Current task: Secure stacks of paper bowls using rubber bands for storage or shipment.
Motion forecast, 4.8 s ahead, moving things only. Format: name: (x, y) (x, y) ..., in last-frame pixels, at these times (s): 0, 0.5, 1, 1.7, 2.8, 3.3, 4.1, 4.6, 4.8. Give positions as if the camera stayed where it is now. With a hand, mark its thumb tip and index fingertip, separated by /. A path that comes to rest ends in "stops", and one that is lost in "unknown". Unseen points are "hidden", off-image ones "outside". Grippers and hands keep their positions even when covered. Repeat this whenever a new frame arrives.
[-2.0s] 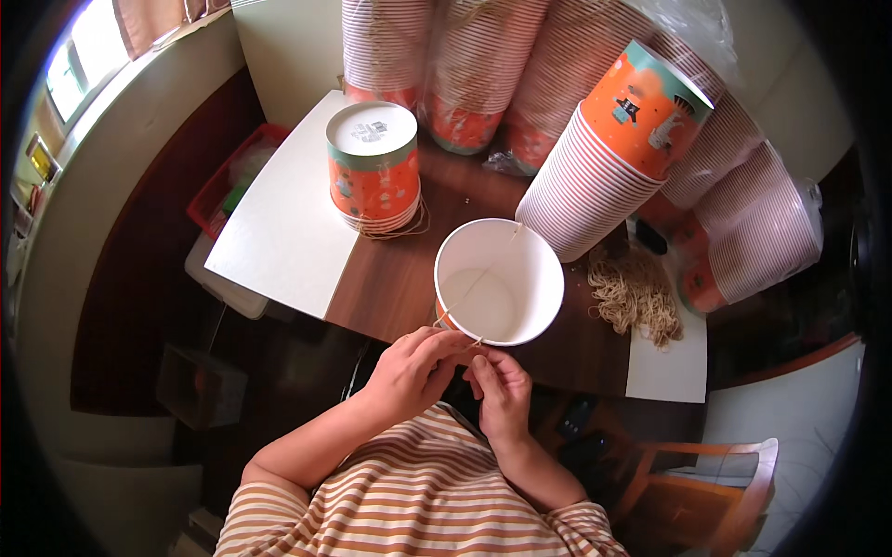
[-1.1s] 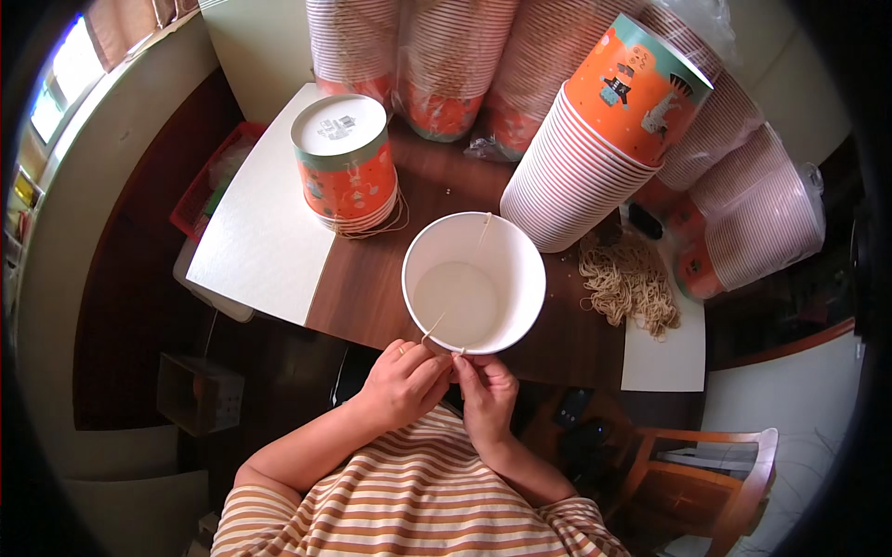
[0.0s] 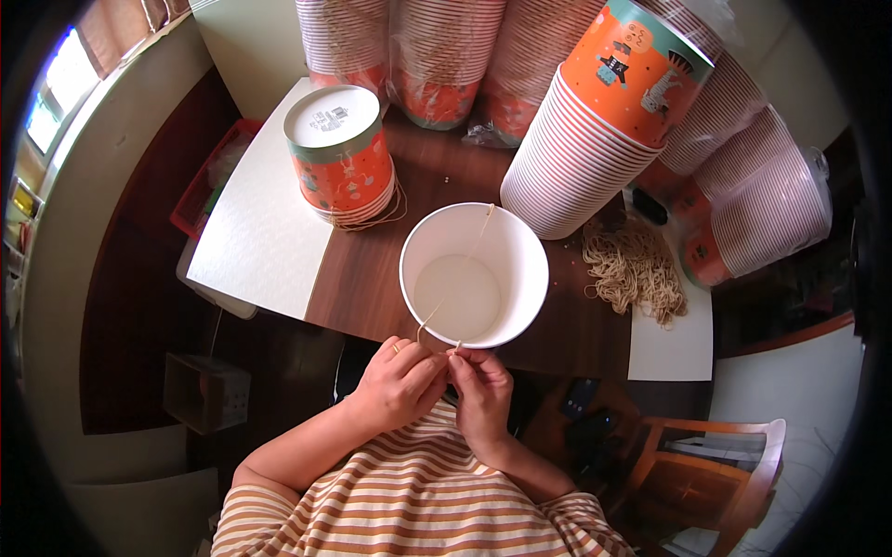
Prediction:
orange paper bowl: (472, 276) (473, 275) (474, 271) (473, 270) (473, 266) (462, 302) (453, 288) (491, 250) (476, 249)
tan string: (449, 292) (448, 290) (452, 287) (453, 285) (455, 272) (448, 298) (431, 287) (432, 339) (465, 348)
left hand: (438, 373)/(446, 359) (439, 373)/(447, 362) (443, 375)/(450, 363) (448, 381)/(446, 367) (416, 271)/(393, 240) (391, 284)/(391, 256) (398, 312)/(398, 259) (419, 355)/(427, 346) (448, 375)/(457, 358)
right hand: (455, 358)/(453, 351) (458, 349)/(454, 351) (461, 342)/(457, 349) (460, 342)/(455, 348) (524, 313)/(521, 309) (529, 307)/(516, 298) (534, 307)/(527, 299) (537, 309)/(547, 300) (519, 314)/(535, 308)

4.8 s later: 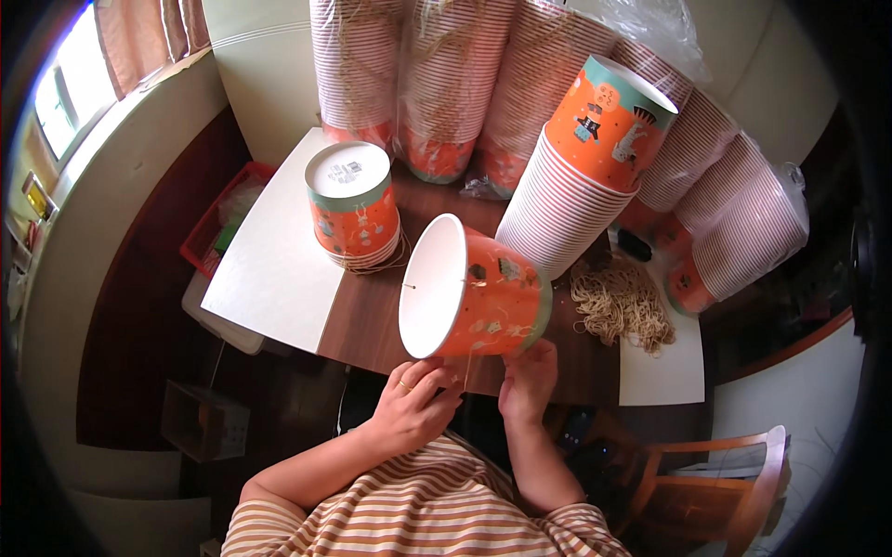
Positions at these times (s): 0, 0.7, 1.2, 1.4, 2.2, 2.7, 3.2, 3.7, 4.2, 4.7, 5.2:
orange paper bowl: (474, 290) (462, 295) (463, 290) (461, 291) (506, 312) (498, 320) (493, 322) (492, 322) (484, 324) stops
left hand: (451, 400)/(459, 384) (425, 309)/(421, 320) (445, 326)/(444, 322) (440, 321)/(437, 315) (410, 314)/(435, 300) (418, 343)/(436, 327) (420, 343)/(434, 333) (413, 341)/(431, 328) (396, 337)/(416, 332) (394, 334)/(420, 321) (397, 323)/(413, 310)
right hand: (513, 346)/(528, 341) (487, 358)/(508, 342) (516, 338)/(522, 333) (514, 345)/(519, 337) (541, 338)/(519, 320) (528, 342)/(507, 322) (521, 340)/(496, 323) (520, 346)/(496, 325) (516, 346)/(490, 326) (513, 342)/(489, 325) (512, 349)/(490, 332)

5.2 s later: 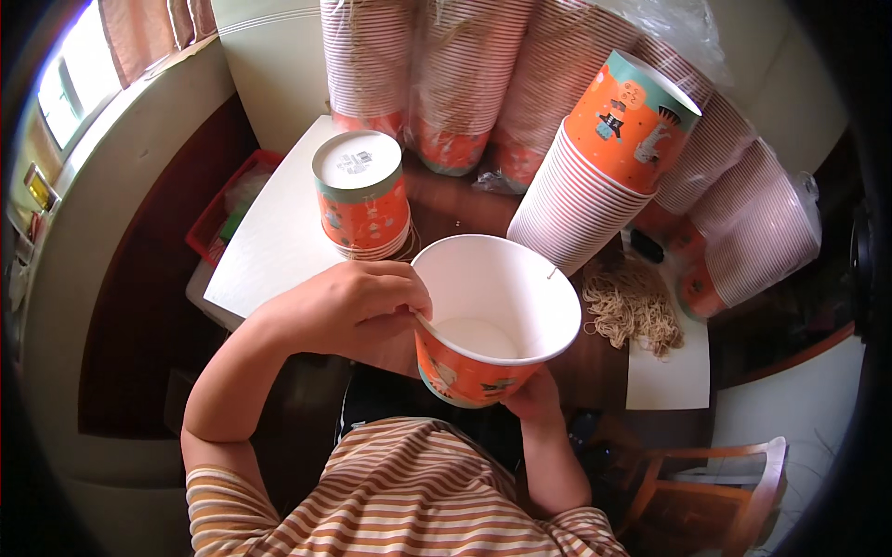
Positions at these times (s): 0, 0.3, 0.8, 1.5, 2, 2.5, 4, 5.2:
orange paper bowl: (493, 319) (494, 297) (475, 262) (485, 254) (416, 168) (365, 146) (355, 186) (358, 183)
left hand: (407, 323)/(425, 310) (407, 305)/(418, 266) (439, 339)/(420, 289) (481, 327)/(463, 298) (454, 220)/(470, 210) (412, 164)/(421, 153) (438, 247)/(430, 232) (340, 254)/(322, 220)
right hand: (522, 349)/(501, 331) (531, 344)/(514, 327) (530, 340)/(533, 334) (525, 336)/(539, 329) (474, 210)/(483, 199) (401, 145)/(395, 137) (364, 177)/(364, 174) (370, 189)/(365, 178)

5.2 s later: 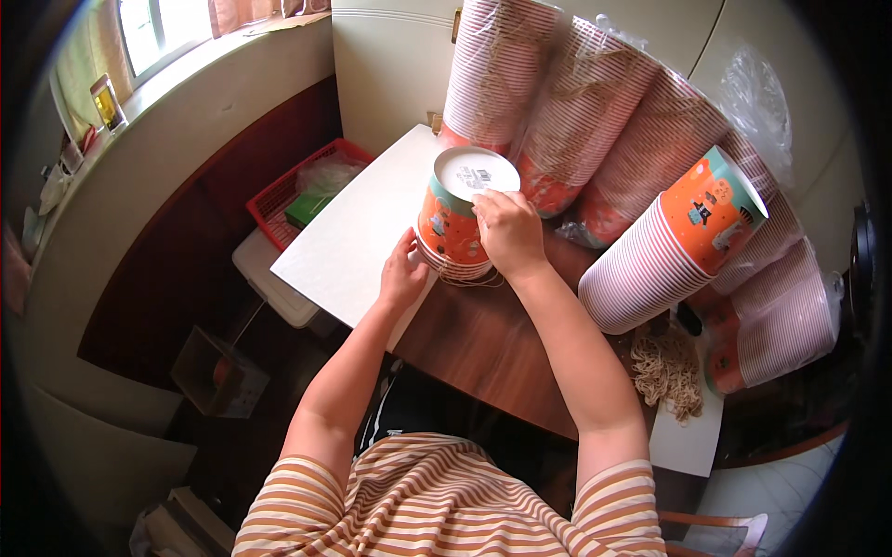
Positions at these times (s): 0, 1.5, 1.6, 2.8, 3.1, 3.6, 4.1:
orange paper bowl: (712, 209) (712, 209) (712, 209) (713, 207) (773, 162) (635, 324) (561, 358)
left hand: (420, 264)/(409, 227) (420, 267)/(408, 228) (419, 267)/(407, 228) (482, 334)/(490, 312) (483, 332)/(491, 313) (511, 326)/(515, 305) (531, 311)/(539, 299)
right hand: (478, 212)/(475, 201) (544, 271)/(547, 249) (554, 275)/(558, 254) (736, 193)/(747, 184) (807, 178)/(818, 176) (677, 372)/(676, 348) (583, 387)/(571, 371)

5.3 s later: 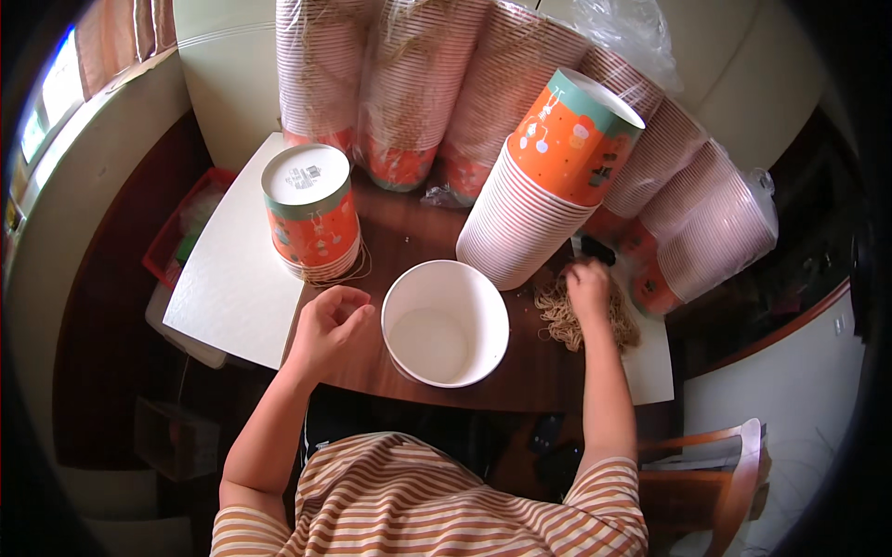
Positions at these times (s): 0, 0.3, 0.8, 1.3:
tan string: (574, 285) (604, 278) (655, 273) (526, 376)
left hand: (368, 308)/(365, 303) (356, 319)/(354, 316) (377, 334)/(378, 329) (449, 403)/(463, 370)
right hand: (570, 271)/(572, 268) (642, 242)/(637, 236) (710, 220)/(697, 219) (534, 344)/(540, 344)

